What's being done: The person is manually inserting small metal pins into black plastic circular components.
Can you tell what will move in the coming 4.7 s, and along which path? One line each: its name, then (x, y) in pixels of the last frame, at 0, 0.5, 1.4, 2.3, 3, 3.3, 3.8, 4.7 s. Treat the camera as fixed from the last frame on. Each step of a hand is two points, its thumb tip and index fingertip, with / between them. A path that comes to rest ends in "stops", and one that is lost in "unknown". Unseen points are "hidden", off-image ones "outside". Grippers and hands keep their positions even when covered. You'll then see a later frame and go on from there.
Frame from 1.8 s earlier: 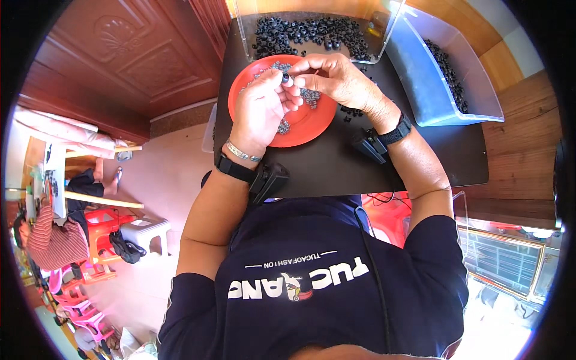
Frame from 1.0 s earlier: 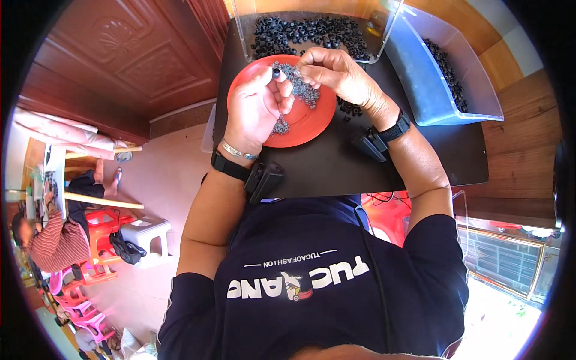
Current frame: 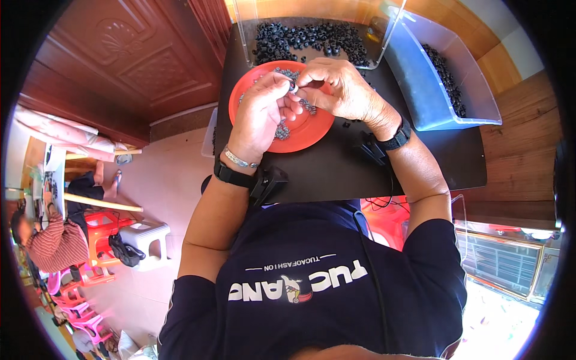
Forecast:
black round plastic cap: (292, 85) (287, 84) (284, 81) (297, 93) (286, 74) (278, 67) (289, 74) (287, 79)
left hand: (280, 81)/(290, 86) (276, 79)/(285, 82) (272, 75)/(283, 80) (290, 87)/(296, 95) (273, 72)/(289, 76) (268, 66)/(279, 73) (277, 70)/(289, 79) (274, 77)/(288, 76)
right hand: (304, 93)/(302, 86) (300, 89)/(296, 86) (305, 86)/(302, 80) (301, 96)/(305, 98) (303, 80)/(300, 65) (359, 94)/(359, 90) (351, 124)/(348, 117) (298, 72)/(288, 67)

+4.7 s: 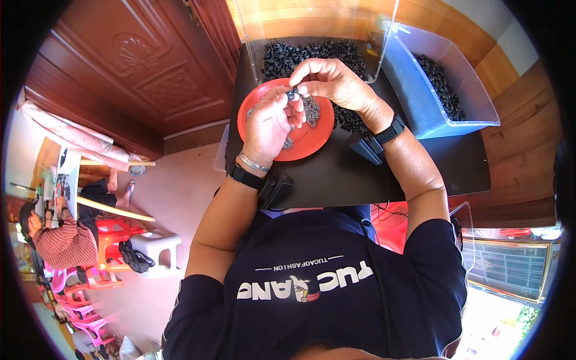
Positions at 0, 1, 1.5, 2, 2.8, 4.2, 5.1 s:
small black plastic insert: (295, 89) (292, 86) (290, 91) (285, 92) (283, 93) (283, 96) (285, 99)
left hand: (279, 94)/(292, 93) (275, 98)/(289, 90) (279, 96)/(285, 94) (277, 96)/(283, 96) (272, 94)/(284, 91) (270, 92)/(287, 85) (266, 92)/(288, 84)
right hand: (300, 89)/(291, 84) (298, 84)/(290, 81) (296, 91)/(291, 87) (292, 97)/(288, 89) (289, 103)/(283, 86) (286, 105)/(281, 85) (291, 102)/(282, 87)

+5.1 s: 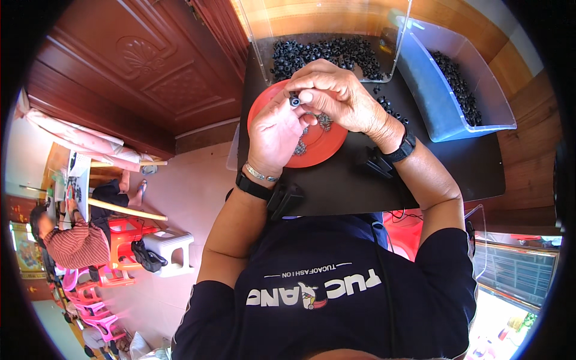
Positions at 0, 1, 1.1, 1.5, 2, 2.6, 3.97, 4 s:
left hand: (275, 94)/(298, 85) (281, 99)/(300, 89) (280, 98)/(300, 89) (283, 97)/(306, 89) (281, 95)/(299, 89) (279, 93)/(296, 99) (299, 99)/(315, 103) (299, 99)/(315, 102)
right hand: (302, 105)/(292, 89) (301, 110)/(295, 89) (302, 110)/(296, 90) (302, 110)/(298, 95) (300, 109)/(293, 86) (448, 24)/(450, 6) (336, 96)/(321, 84) (332, 99)/(316, 84)

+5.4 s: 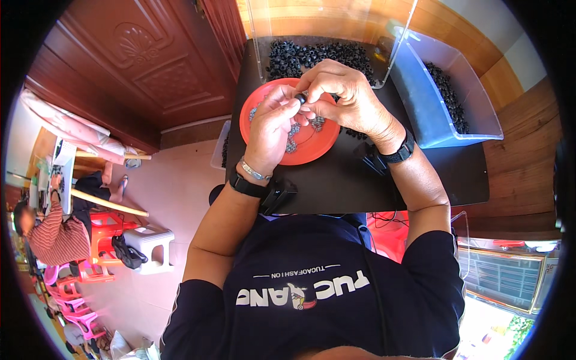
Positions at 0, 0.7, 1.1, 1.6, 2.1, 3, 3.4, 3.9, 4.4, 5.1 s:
black round plastic cap: (301, 98) (302, 95) (298, 99) (293, 97) (293, 98) (266, 86) (270, 88) (274, 89) (284, 93) (294, 95)
left hand: (293, 99)/(304, 95) (287, 96)/(299, 96) (285, 95)/(299, 95) (278, 94)/(292, 91) (280, 93)/(297, 89) (257, 86)/(269, 88) (261, 88)/(272, 90) (264, 88)/(274, 92) (273, 91)/(286, 95) (284, 93)/(296, 94)
right hand: (310, 108)/(314, 99) (306, 107)/(301, 90) (302, 108)/(298, 93) (299, 107)/(293, 86) (299, 105)/(291, 90) (306, 105)/(304, 98) (314, 121)/(312, 118) (309, 114)/(308, 111) (307, 92)/(305, 95) (305, 83)/(296, 82)

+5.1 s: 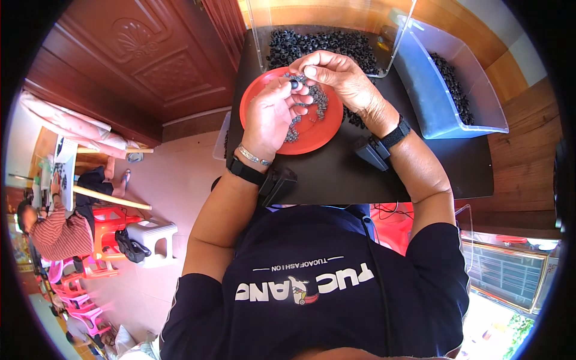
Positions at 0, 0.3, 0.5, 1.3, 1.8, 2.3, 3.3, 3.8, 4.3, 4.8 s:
black round plastic cap: (294, 84) (299, 86) (298, 87) (294, 85) (294, 87) (297, 88) (308, 94) (315, 98) (319, 99) (322, 102)
small black plastic insert: hidden hidden hidden hidden (371, 84) (359, 82) (333, 88) (329, 90) (328, 93) (329, 97)
left hand: (284, 82)/(297, 82) (289, 83)/(301, 83) (290, 84)/(302, 83) (283, 82)/(295, 89) (284, 84)/(295, 89) (285, 86)/(298, 91) (298, 92)/(308, 96) (303, 95)/(315, 100) (310, 98)/(318, 97) (315, 102)/(323, 100)
right hand: (306, 71)/(296, 70) (302, 74)/(294, 76) (300, 77)/(296, 80) (365, 102)/(364, 98) (373, 83)/(372, 79) (363, 84)/(358, 79) (339, 89)/(329, 86) (336, 94)/(326, 85) (335, 96)/(324, 87) (336, 103)/(331, 91)

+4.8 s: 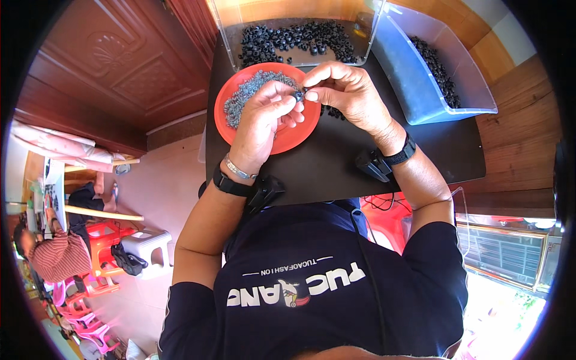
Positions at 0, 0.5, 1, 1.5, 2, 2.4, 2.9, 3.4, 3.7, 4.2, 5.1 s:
black round plastic cap: (297, 96) (297, 97) (294, 92) (293, 95) (296, 100) (301, 96) (435, 29) hidden hidden hidden hidden
small black plastic insert: (303, 91) (299, 95) (295, 92) (293, 97) (298, 100) (305, 96) (435, 29) hidden hidden hidden hidden
left hand: (289, 97)/(297, 94) (291, 98)/(296, 97) (282, 92)/(288, 95) (279, 93)/(299, 86) (284, 93)/(301, 93) (283, 92)/(305, 94) (280, 95)/(295, 99) (278, 94)/(294, 97) (279, 93)/(294, 98) (272, 88)/(289, 95) (273, 89)/(290, 96)
right hand: (311, 96)/(305, 84) (308, 97)/(302, 91) (300, 101)/(297, 83) (299, 107)/(294, 81) (295, 111)/(294, 93) (298, 103)/(301, 91) (424, 27)/(431, 18) (455, 48)/(461, 41) (432, 50)/(434, 43) (366, 101)/(363, 96) (340, 87)/(339, 82)

